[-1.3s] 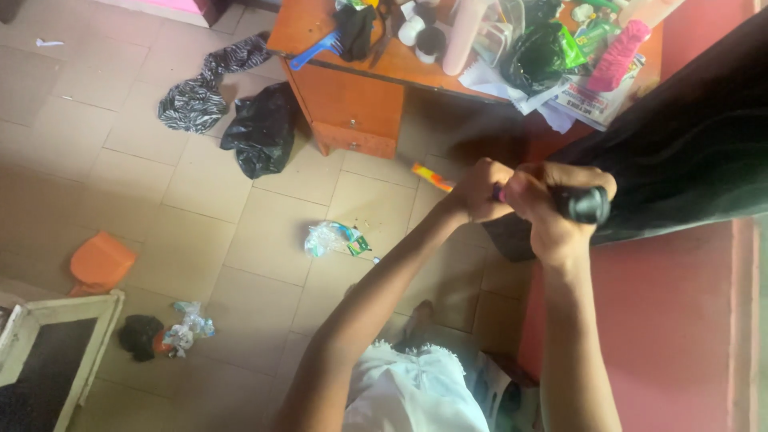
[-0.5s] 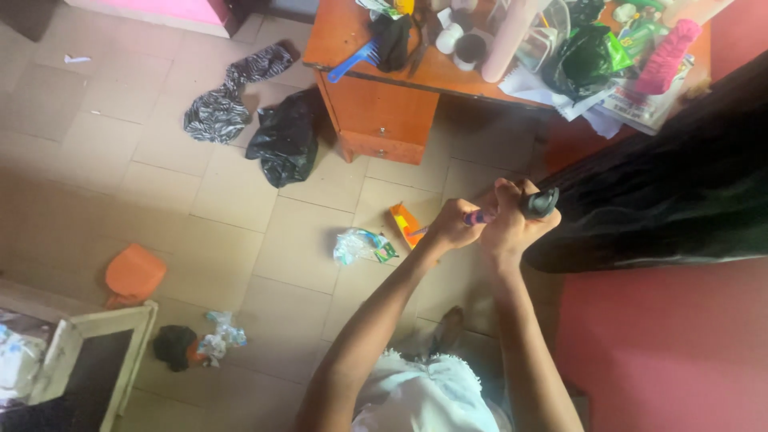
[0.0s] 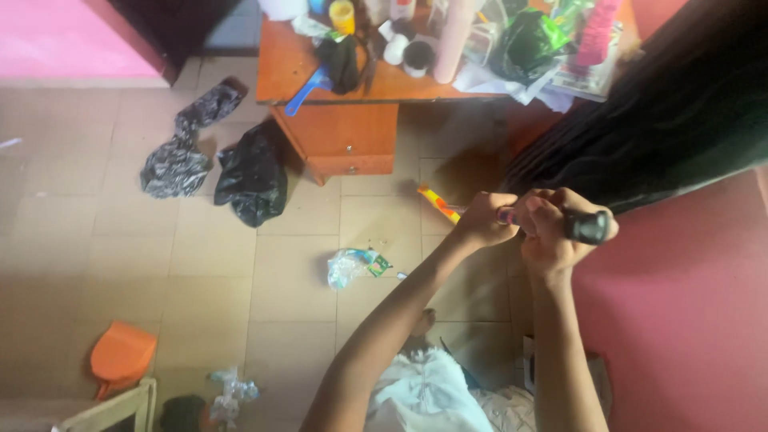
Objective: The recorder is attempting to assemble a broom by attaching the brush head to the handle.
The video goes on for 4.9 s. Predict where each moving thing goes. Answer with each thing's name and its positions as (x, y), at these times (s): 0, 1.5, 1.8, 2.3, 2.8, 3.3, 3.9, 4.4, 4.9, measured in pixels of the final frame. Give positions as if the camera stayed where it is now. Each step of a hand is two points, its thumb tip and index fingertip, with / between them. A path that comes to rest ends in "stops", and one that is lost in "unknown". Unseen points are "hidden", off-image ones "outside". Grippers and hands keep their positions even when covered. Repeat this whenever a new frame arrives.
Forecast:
orange broom with striped handle: (505, 216) (369, 182) (364, 201) (458, 239) (407, 295) (391, 206) (307, 208) (276, 181) (210, 242)
left hand: (514, 214)/(505, 212) (407, 213)/(395, 217) (406, 227)/(391, 233) (471, 260)/(467, 250) (411, 314)/(413, 309) (415, 239)/(410, 235) (333, 242)/(331, 241) (306, 210)/(300, 202) (248, 269)/(244, 264)
right hand: (541, 201)/(540, 223) (383, 224)/(389, 239) (371, 239)/(378, 257) (437, 258)/(443, 264) (409, 312)/(400, 326) (361, 197)/(361, 205) (285, 189)/(278, 202) (242, 185)/(248, 188) (154, 234)/(160, 247)

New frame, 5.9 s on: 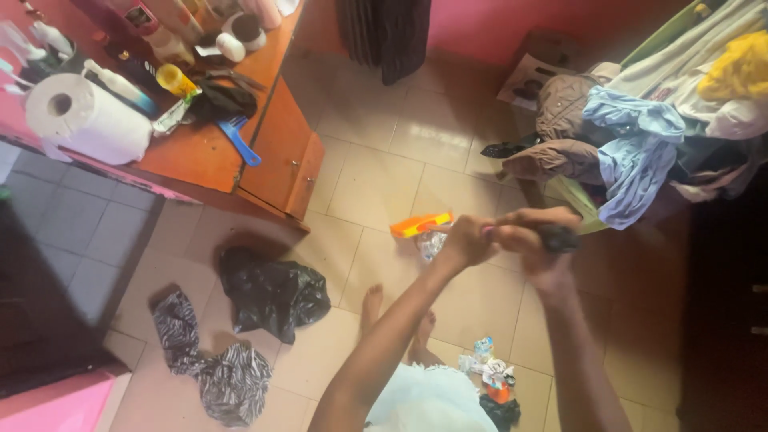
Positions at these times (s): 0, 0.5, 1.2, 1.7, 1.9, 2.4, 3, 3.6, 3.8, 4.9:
orange broom with striped handle: (486, 232) (413, 132) (395, 133) (474, 103) (478, 79) (529, 129) (379, 67) (385, 64) (391, 34) (512, 27)
left hand: (499, 234)/(494, 231) (436, 139)/(429, 141) (414, 137)/(406, 144) (486, 126)/(475, 122) (489, 98)/(478, 95) (524, 149)/(519, 145) (391, 79)/(385, 79) (397, 89)/(396, 90) (402, 59)/(402, 59) (514, 58)/(511, 53)
right hand: (505, 227)/(506, 236) (416, 143)/(432, 140) (395, 128)/(391, 126) (498, 71)/(500, 99) (506, 56)/(498, 60) (571, 93)/(566, 108) (400, 55)/(397, 58) (389, 4)/(400, 33) outside outside

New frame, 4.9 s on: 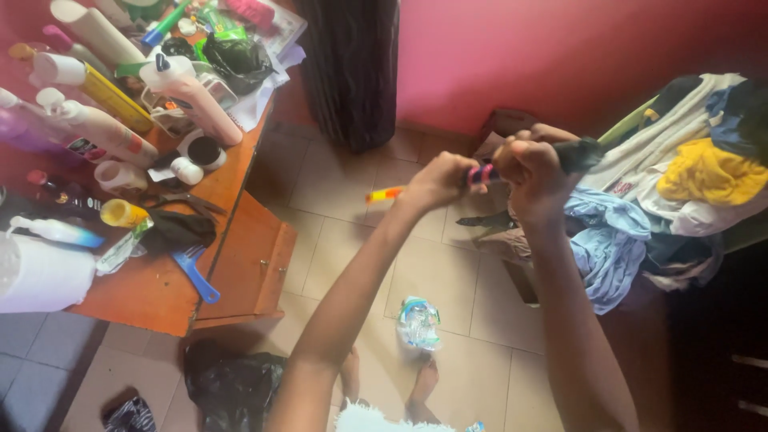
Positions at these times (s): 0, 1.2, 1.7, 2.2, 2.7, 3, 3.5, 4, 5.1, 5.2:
orange broom with striped handle: (479, 175) (499, 225) (450, 199) (442, 198) (386, 143) (369, 150) (400, 202) (346, 140) (391, 216) (394, 215)
left hand: (484, 190)/(480, 182) (488, 234)/(488, 227) (452, 212)/(453, 212) (441, 208)/(441, 203) (398, 140)/(403, 129) (394, 166)/(393, 165) (427, 209)/(421, 211) (369, 145)/(362, 147) (403, 209)/(396, 215) (403, 206)/(394, 212)
right hand: (523, 142)/(538, 168) (568, 183)/(555, 199) (471, 152)/(480, 180) (457, 149)/(471, 164) (386, 137)/(391, 133) (385, 162)/(387, 163) (404, 188)/(412, 203) (349, 136)/(350, 144) (386, 176)/(400, 199) (391, 174)/(402, 196)

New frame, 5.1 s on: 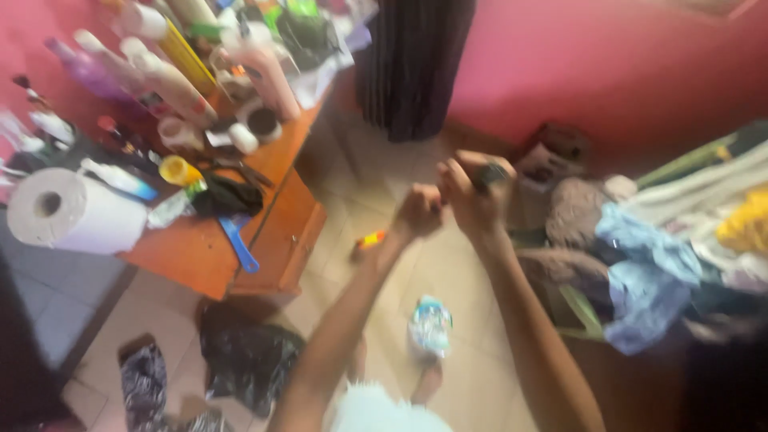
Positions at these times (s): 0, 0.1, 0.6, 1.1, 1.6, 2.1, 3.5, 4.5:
orange broom with striped handle: (438, 204) (442, 203) (437, 166) (360, 146) (438, 208) (508, 160) (613, 277) (597, 260)
left hand: (448, 200)/(439, 205) (449, 196)/(438, 202) (451, 170)/(442, 170) (383, 158)/(377, 154) (444, 213)/(444, 213) (513, 172)/(509, 141) (595, 285)/(596, 274) (588, 273)/(583, 261)
right hand: (446, 162)/(456, 188) (453, 160)/(461, 185) (456, 109)/(462, 129) (366, 146)/(369, 153) (443, 186)/(447, 206) (561, 155)/(541, 161) (682, 268)/(694, 276) (695, 241)/(695, 257)

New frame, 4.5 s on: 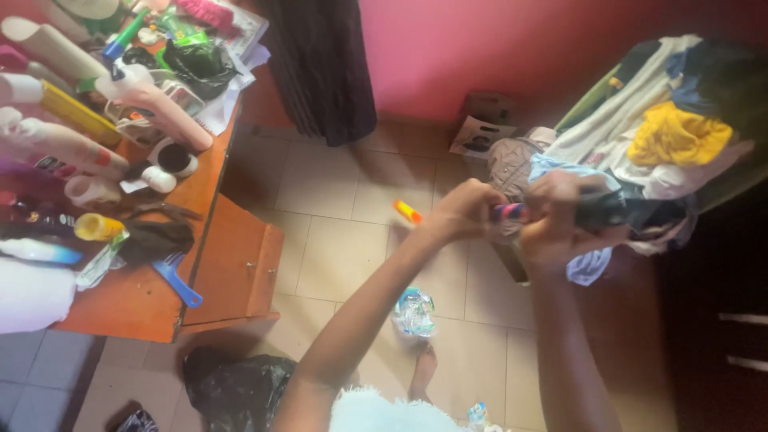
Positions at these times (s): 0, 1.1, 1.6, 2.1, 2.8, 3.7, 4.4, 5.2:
orange broom with striped handle: (504, 212) (502, 268) (492, 258) (511, 301) (438, 332) (320, 340) (528, 420) (420, 287)
left hand: (508, 226)/(503, 217) (496, 266)/(490, 261) (486, 253)/(487, 249) (509, 301)/(505, 292) (450, 328)/(442, 326) (374, 327)/(372, 326) (534, 390)/(527, 387) (428, 282)/(425, 276)
right hand: (562, 174)/(565, 188) (550, 267)/(542, 274) (518, 253)/(514, 262) (561, 320)/(563, 335) (451, 346)/(456, 359) (365, 394)/(376, 391) outside (427, 309)/(426, 303)

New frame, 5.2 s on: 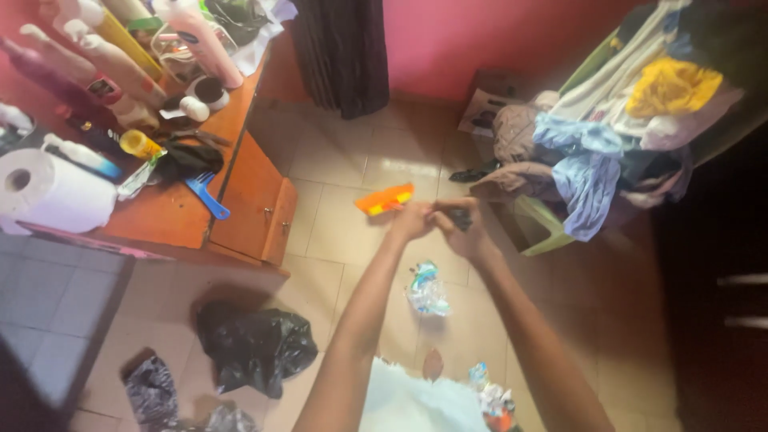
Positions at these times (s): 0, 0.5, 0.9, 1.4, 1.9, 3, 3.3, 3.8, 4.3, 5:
orange broom with striped handle: (428, 212) (470, 240) (461, 240) (477, 234) (446, 199) (527, 294) (554, 307) (474, 249) (453, 316) (445, 269)
left hand: (435, 219)/(433, 215) (475, 250)/(468, 249) (471, 252)/(464, 250) (476, 242)/(475, 237) (460, 207)/(463, 201) (520, 303)/(507, 298) (540, 313)/(524, 302) (479, 250)/(471, 247) (454, 328)/(452, 320) (454, 279)/(447, 277)
right hand: (436, 216)/(435, 210) (488, 228)/(489, 242) (474, 229)/(477, 245) (515, 224)/(515, 241) (458, 195)/(468, 192) (563, 294)/(560, 314) (609, 319)/(604, 330) (500, 250)/(498, 254) (467, 323)/(470, 341) (465, 257)/(455, 266)

